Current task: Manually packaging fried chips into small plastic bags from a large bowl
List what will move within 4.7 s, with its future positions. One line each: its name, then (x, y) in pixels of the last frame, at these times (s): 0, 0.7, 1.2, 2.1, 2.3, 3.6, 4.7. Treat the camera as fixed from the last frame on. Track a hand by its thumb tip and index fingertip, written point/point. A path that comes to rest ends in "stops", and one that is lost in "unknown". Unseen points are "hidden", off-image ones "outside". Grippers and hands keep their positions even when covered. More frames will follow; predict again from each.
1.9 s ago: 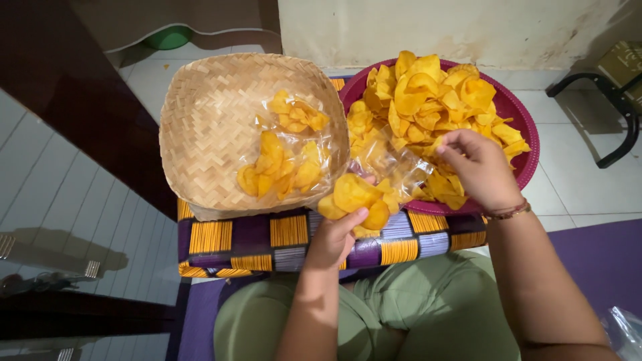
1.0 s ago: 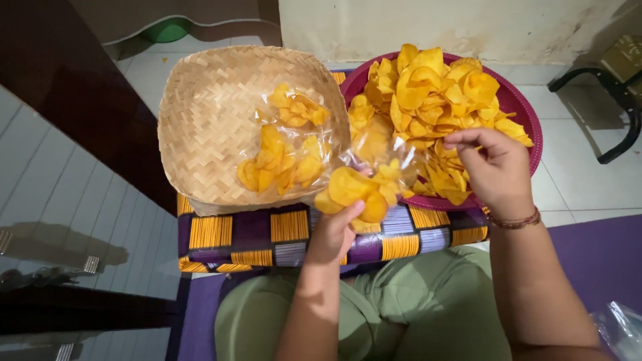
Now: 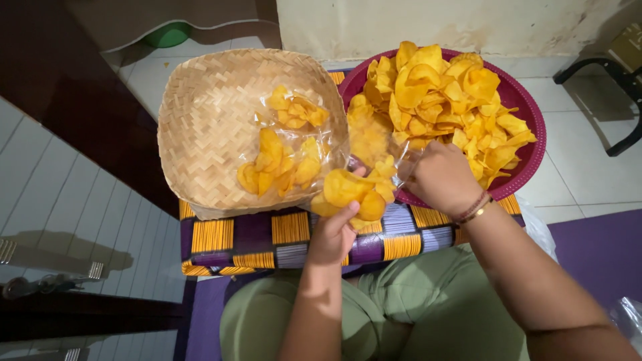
right hand: (404, 186)/(418, 178) (422, 147)/(424, 143) (432, 145)/(416, 144) (422, 184)/(414, 190) (415, 179)/(409, 185) (402, 190)/(407, 185) (425, 164)/(422, 155)

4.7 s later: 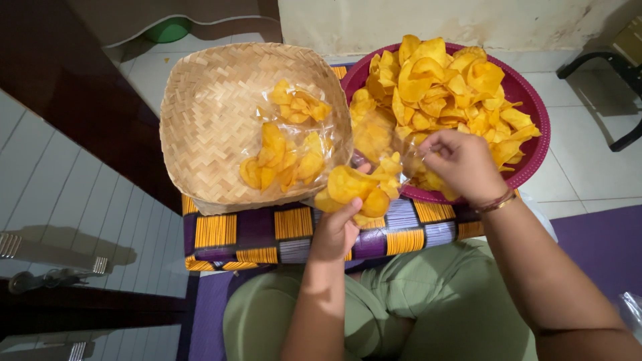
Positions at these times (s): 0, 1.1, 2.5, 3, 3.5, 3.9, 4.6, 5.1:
clear plastic bag of chips: (365, 183) (365, 185) (433, 257) (431, 261) (438, 286) (442, 291) (422, 211) (416, 203)
left hand: (360, 199)/(356, 167) (364, 199)/(360, 168) (408, 241)/(420, 218) (404, 233)/(416, 224) (397, 252)/(409, 237) (382, 260)/(396, 258) (392, 230)/(388, 239) (389, 224)/(369, 204)
right hand: (428, 161)/(425, 152) (380, 153)/(379, 149) (464, 242)/(446, 239) (464, 243)/(447, 232) (473, 248)/(453, 231) (477, 252)/(465, 252) (459, 231)/(464, 235) (446, 221)/(460, 217)

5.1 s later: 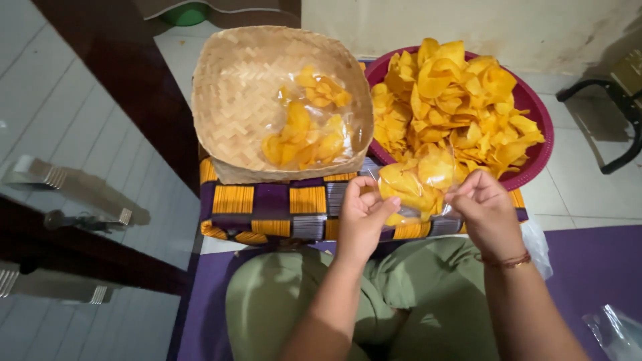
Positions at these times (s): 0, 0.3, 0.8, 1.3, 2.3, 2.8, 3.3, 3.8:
clear plastic bag of chips: (420, 185) (379, 139) (299, 130) (306, 126) stops
left hand: (396, 199)/(377, 182) (342, 196)/(323, 183) (307, 192)/(284, 187) (313, 191)/(301, 186) (378, 198)/(376, 188) (375, 198)/(373, 186) (385, 188)/(384, 176) (383, 189)/(383, 177)
right hand: (449, 200)/(463, 196) (417, 145)/(417, 120) (331, 149)/(310, 140) (363, 152)/(350, 139) (468, 239)/(471, 232) (461, 239)/(465, 227) (465, 238)/(470, 240) (470, 243)/(483, 244)

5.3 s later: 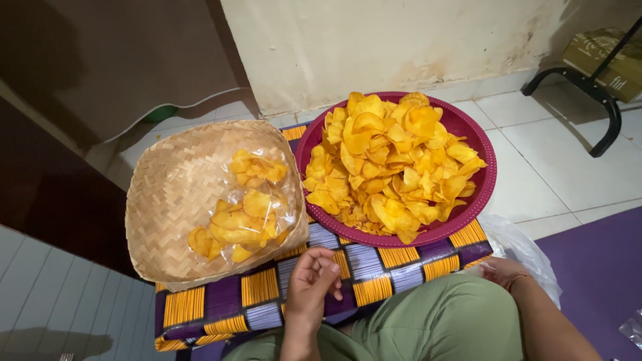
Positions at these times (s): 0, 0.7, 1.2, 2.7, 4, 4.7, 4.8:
clear plastic bag: hidden hidden (494, 260) (375, 289) (405, 257) (377, 304) (377, 305)
left hand: (336, 267)/(333, 253) (336, 268)/(334, 255) (337, 267)/(335, 253) (333, 284)/(300, 245) (360, 301)/(366, 270) (358, 297)/(339, 269) (363, 303)/(342, 277)
right hand: (482, 262)/(476, 263) (474, 266)/(480, 275) (511, 255)/(508, 252) (465, 341)/(464, 342) (481, 251)/(478, 237) (391, 297)/(387, 273) (390, 298)/(387, 275)

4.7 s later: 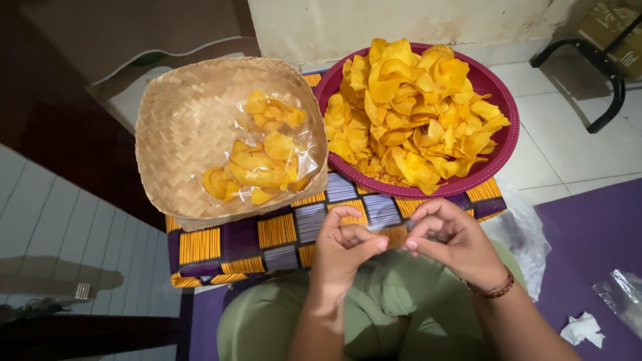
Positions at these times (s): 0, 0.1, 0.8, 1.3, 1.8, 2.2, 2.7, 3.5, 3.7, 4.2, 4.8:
clear plastic bag: (397, 251) (397, 251) (402, 258) (401, 252) (390, 246) (395, 210) (377, 192) (382, 172) (382, 168) stops
large yellow chip: (417, 168) (417, 168) (417, 168) (417, 168) (413, 166) (417, 135) (399, 139) (377, 177) (375, 175) (370, 172) (371, 171)
small round yellow chip: hidden hidden hidden hidden hidden (364, 289) (364, 289) (364, 289) (364, 289) (377, 299) (424, 205)
left hand: (378, 243)/(358, 215) (382, 248)/(362, 223) (391, 250)/(371, 212) (388, 243)/(388, 220) (383, 235)/(366, 216) (385, 205)/(373, 182) (374, 195)/(369, 178) (377, 194)/(371, 170) (370, 193)/(367, 171) (365, 195)/(361, 172) (364, 195)/(357, 173)
right hand: (413, 245)/(411, 221) (411, 245)/(410, 223) (404, 256)/(399, 248) (409, 239)/(409, 231) (412, 168)/(419, 162) (431, 127)/(429, 123) (426, 126)/(422, 119) (405, 158)/(402, 158) (418, 249)/(414, 245) (387, 300)/(377, 293) (452, 207)/(448, 196)

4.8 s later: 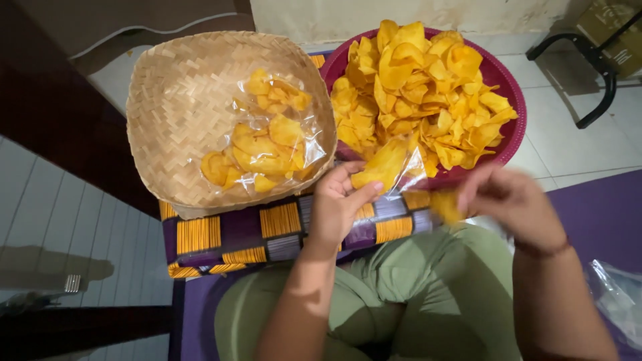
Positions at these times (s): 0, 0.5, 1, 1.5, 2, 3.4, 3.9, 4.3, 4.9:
clear plastic bag: (393, 161) (393, 174) (406, 200) (396, 186) (391, 152) (396, 168) (394, 177) (391, 161) (386, 164)
large yellow chip: (383, 165) (389, 181) (401, 207) (389, 203) (373, 178) (383, 185) (391, 194) (378, 180) (370, 182)
small yellow chip piece: hidden hidden hidden hidden hidden (427, 129) (384, 168) hidden hidden
left hand: (377, 190)/(369, 166) (391, 200)/(387, 170) (392, 198)/(394, 177) (386, 187)/(379, 152) (381, 187)/(373, 154) (364, 176)/(375, 155) (376, 184)/(381, 167) (365, 175)/(372, 151) (374, 186)/(373, 158)
right hand: (468, 209)/(465, 197) (414, 171)/(407, 150) (422, 188)/(415, 183) (413, 192)/(413, 182) (446, 122)/(442, 120) (453, 141)/(446, 133) (405, 164)/(402, 160) (439, 143)/(438, 139) (442, 152)/(446, 149)

